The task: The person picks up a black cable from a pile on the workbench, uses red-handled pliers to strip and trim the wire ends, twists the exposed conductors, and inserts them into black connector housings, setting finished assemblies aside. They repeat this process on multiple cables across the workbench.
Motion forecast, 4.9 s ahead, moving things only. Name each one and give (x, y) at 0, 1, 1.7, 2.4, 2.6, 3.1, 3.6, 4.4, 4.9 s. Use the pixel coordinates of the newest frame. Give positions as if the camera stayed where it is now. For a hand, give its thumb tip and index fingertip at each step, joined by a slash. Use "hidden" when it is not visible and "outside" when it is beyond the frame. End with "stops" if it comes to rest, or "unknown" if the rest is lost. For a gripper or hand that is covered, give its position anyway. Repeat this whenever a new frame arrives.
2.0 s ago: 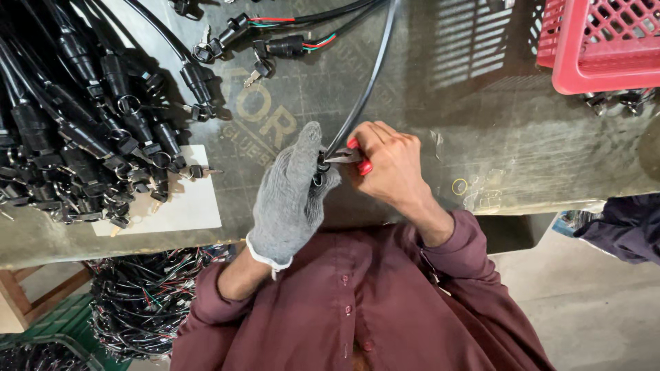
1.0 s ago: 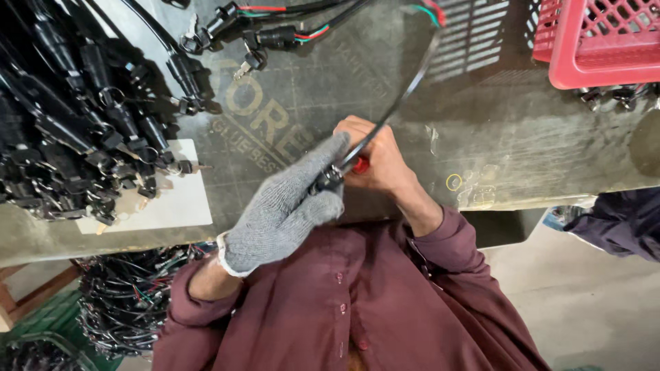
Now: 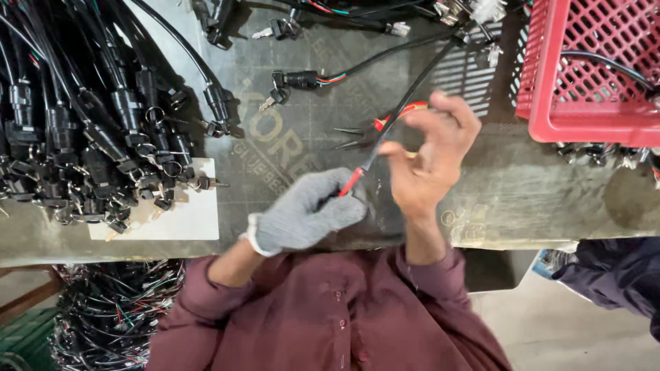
red-handled pliers: (379, 128) (379, 128) (379, 128) (379, 128) (379, 128) (379, 128) (379, 128) (398, 136) (360, 185)
black cable with key switch: (366, 165) (350, 182) (350, 139) (297, 208) (293, 190) (306, 159) (296, 197) (339, 131) (368, 154)
left hand: (356, 208)/(354, 206) (312, 201)/(322, 186) (339, 171)/(332, 162) (338, 202)/(309, 158) (347, 203)/(325, 144) (349, 208)/(344, 172) (339, 229)/(344, 214) (324, 174)/(334, 164) (321, 192)/(322, 174)
right hand: (397, 147)/(424, 124) (361, 200)/(373, 170) (496, 111)/(429, 90) (351, 187)/(346, 168) (361, 193)/(354, 168) (348, 199)/(344, 201) (332, 224)/(308, 205) (374, 147)/(399, 126) (352, 181)/(356, 168)

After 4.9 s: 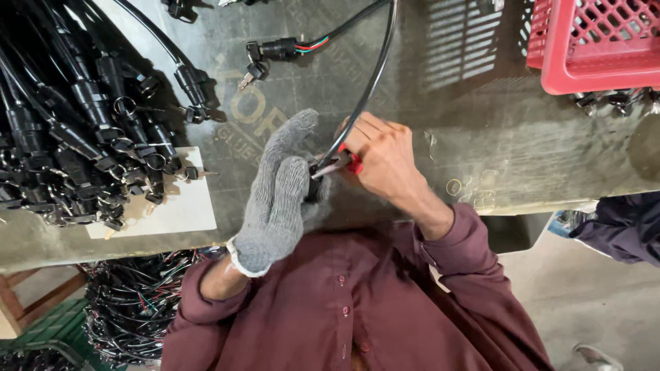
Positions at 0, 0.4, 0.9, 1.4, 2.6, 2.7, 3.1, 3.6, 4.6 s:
red-handled pliers: (349, 160) (342, 157) (352, 169) (347, 177) (357, 115) stops
black cable with key switch: (349, 126) (321, 124) (346, 124) (358, 144) hidden hidden hidden hidden hidden
black cable with key switch: (316, 43) (316, 43) (316, 43) (316, 43) (317, 126) (340, 132) (326, 168) (320, 174) (400, 168)
left hand: (302, 173)/(304, 153) (330, 185)/(300, 130) (306, 184)/(300, 140) (330, 216)/(328, 154) (327, 143)/(307, 76) (342, 165)/(345, 145) (340, 160)/(349, 139) (316, 184)/(310, 161) (348, 190)/(366, 190)
right hand: (341, 156)/(343, 142) (335, 163)/(338, 144) (337, 172)/(353, 158) (328, 177)/(334, 159) (335, 121)/(322, 114) (348, 129)/(350, 121) (373, 165)/(355, 170) (329, 185)/(334, 186) (619, 46)/(543, 80)

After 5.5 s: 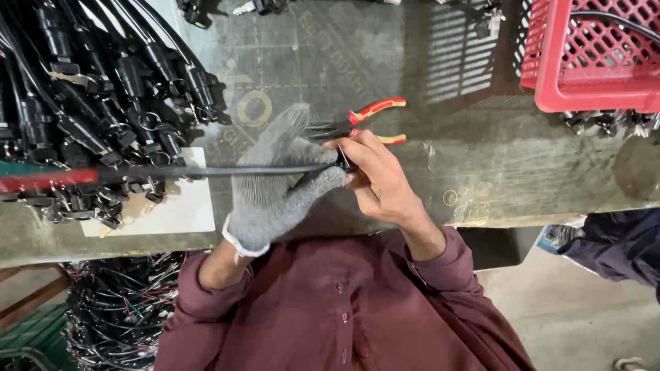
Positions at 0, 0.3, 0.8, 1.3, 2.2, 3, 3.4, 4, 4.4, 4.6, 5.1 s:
red-handled pliers: (358, 123) (358, 123) (358, 123) (358, 123) (375, 163) (360, 175) (367, 180) (355, 177) (351, 168) (354, 136) (362, 108)
black cable with key switch: (268, 170) (279, 133) (302, 124) (304, 121) (361, 142) (356, 144) (362, 143) (392, 184) (349, 157) (228, 156) hidden
left hand: (334, 177)/(310, 129) (340, 179)/(322, 139) (342, 172)/(351, 137) (339, 172)/(345, 160) (331, 188)/(334, 151) (350, 205)/(327, 146) (336, 192)/(328, 151) (347, 233)/(361, 169) (333, 190)/(328, 138) (267, 163)/(233, 112) (288, 126)/(261, 75)
right hand: (356, 173)/(341, 145) (357, 164)/(353, 134) (347, 155)/(337, 137) (334, 169)/(322, 140) (351, 168)/(352, 150) (350, 176)/(353, 158) (352, 180)/(370, 166) (332, 185)/(348, 172) (338, 177)/(350, 159) (326, 156)/(360, 125) (361, 17)/(351, 8)

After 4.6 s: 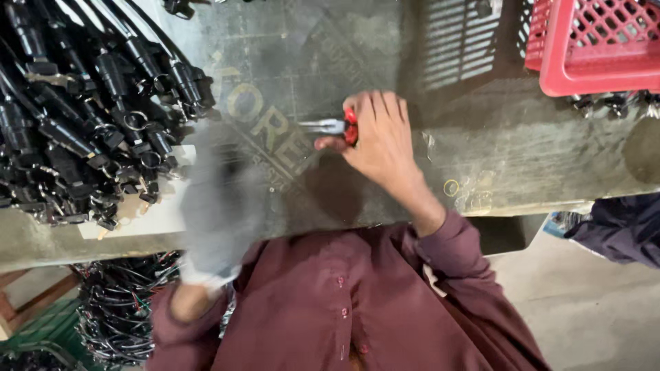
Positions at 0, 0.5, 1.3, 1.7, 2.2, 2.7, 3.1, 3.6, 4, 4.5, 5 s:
red-handled pliers: (346, 128) (351, 99) (351, 99) (351, 99) (351, 99) (351, 99) (351, 99) (351, 99) (351, 99) (351, 99) (348, 106)
black cable with key switch: hidden outside (239, 236) (301, 173) (400, 212) (285, 128) (262, 168) (272, 127) (304, 111) (254, 169) (273, 100)
left hand: (254, 160)/(213, 108) (274, 120)/(241, 67) (313, 172)/(328, 160) (282, 180)/(300, 163) (392, 241)/(381, 210) (306, 165)/(318, 142) (316, 179)/(296, 158) (321, 175)/(308, 144) (334, 179)/(324, 135) (335, 212)/(335, 208) (281, 146)/(285, 116)
right hand: (319, 148)/(354, 115) outside (256, 245)/(253, 257) (313, 187)/(319, 177) outside/(533, 223) (333, 170)/(321, 135) (337, 163)/(335, 142) (338, 166)/(331, 139) (342, 167)/(339, 171) (341, 205)/(312, 185) (328, 138)/(354, 80)

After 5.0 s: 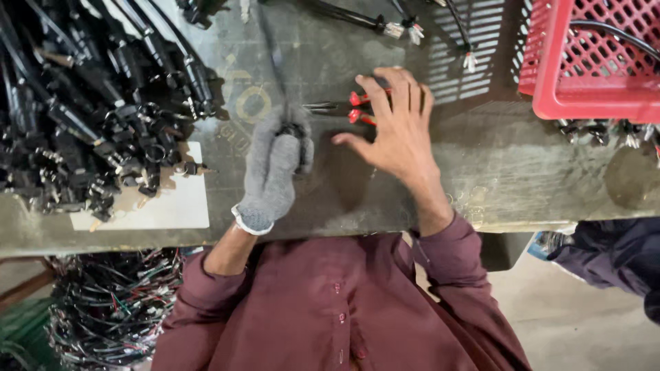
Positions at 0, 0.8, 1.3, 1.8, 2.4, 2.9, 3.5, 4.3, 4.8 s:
red-handled pliers: (357, 108) (349, 161) (348, 165) (345, 167) (342, 157) (347, 97) stops
black cable with key switch: (283, 98) (349, 140) (345, 134) (341, 127) (347, 139) hidden hidden hidden hidden
black cable with key switch: hidden hidden hidden hidden hidden outside (368, 142) (327, 149) (416, 153)
left hand: (286, 143)/(292, 115) (307, 196)/(303, 149) (331, 194)/(308, 137) (302, 177)/(298, 134) (319, 196)/(317, 144) (200, 123)/(127, 69) (334, 170)/(348, 156) (354, 174)/(345, 138) (363, 192)/(367, 170)
right hand: (333, 140)/(362, 85) (330, 155)/(345, 144) (338, 171)/(350, 154) (338, 175)/(347, 159) (328, 161)/(334, 145) (287, 15)/(284, 2) (396, 117)/(373, 122) (362, 160)/(362, 123) (544, 79)/(514, 90)

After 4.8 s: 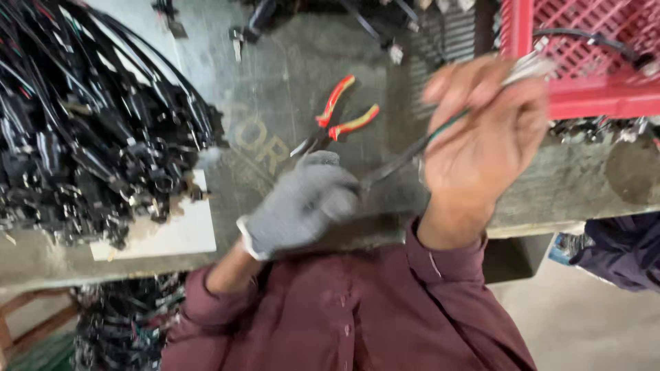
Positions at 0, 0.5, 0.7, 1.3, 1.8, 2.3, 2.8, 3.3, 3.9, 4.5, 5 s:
red-handled pliers: (330, 126) (330, 126) (330, 126) (330, 126) (330, 126) (330, 126) (337, 120) (341, 188) (342, 184) (351, 197) (347, 193)
black cable with key switch: (397, 165) (278, 180) (274, 182) (315, 117) (300, 148) (302, 105) (320, 128) (349, 175) (340, 159) (351, 164) (354, 164)
left hand: (353, 204)/(356, 184) (307, 176)/(302, 160) (307, 186)/(290, 169) (337, 185)/(317, 141) (332, 200)/(341, 170) (314, 159)/(318, 127) (302, 177)/(312, 162) (305, 206)/(300, 178) (329, 212)/(304, 163) (327, 212)/(317, 174) (328, 231)/(319, 175)
right hand: (500, 89)/(477, 100) (334, 169)/(338, 147) (337, 179)/(330, 143) (346, 167)/(332, 153) (328, 194)/(316, 180) (317, 151)/(334, 124) (337, 131)/(346, 116) (321, 181)/(341, 172) (335, 193)/(346, 175) (340, 203)/(356, 190) (317, 190)/(338, 181)

